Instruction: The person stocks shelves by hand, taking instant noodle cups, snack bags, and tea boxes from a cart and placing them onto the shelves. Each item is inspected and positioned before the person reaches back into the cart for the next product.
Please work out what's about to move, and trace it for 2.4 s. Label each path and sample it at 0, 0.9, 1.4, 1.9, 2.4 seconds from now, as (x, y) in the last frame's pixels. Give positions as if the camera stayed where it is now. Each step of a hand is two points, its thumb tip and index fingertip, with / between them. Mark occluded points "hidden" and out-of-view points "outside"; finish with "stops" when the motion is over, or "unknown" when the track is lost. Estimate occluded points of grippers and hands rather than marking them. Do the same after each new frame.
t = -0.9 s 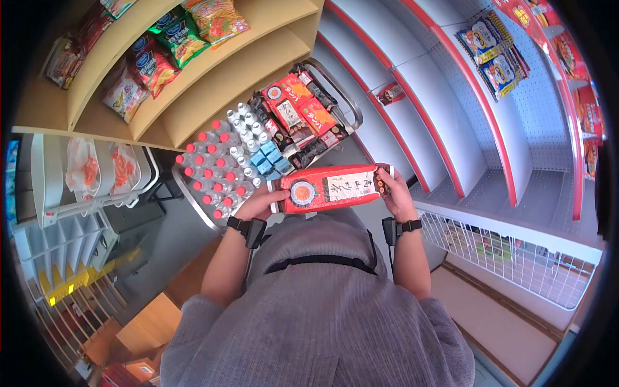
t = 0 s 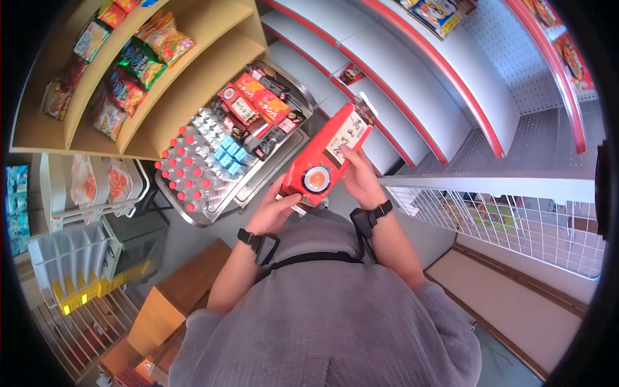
red tea package with white label: (329, 156) (325, 164) (295, 159) (275, 159) (278, 173)
left hand: (295, 193)/(294, 171) (320, 202)/(317, 178) (270, 165)/(289, 163) (247, 159)/(274, 165) (242, 163)/(274, 175)
right hand: (348, 146)/(341, 134) (323, 167)/(337, 135) (315, 145)/(314, 135) (302, 136)/(286, 136) (320, 132)/(301, 128)

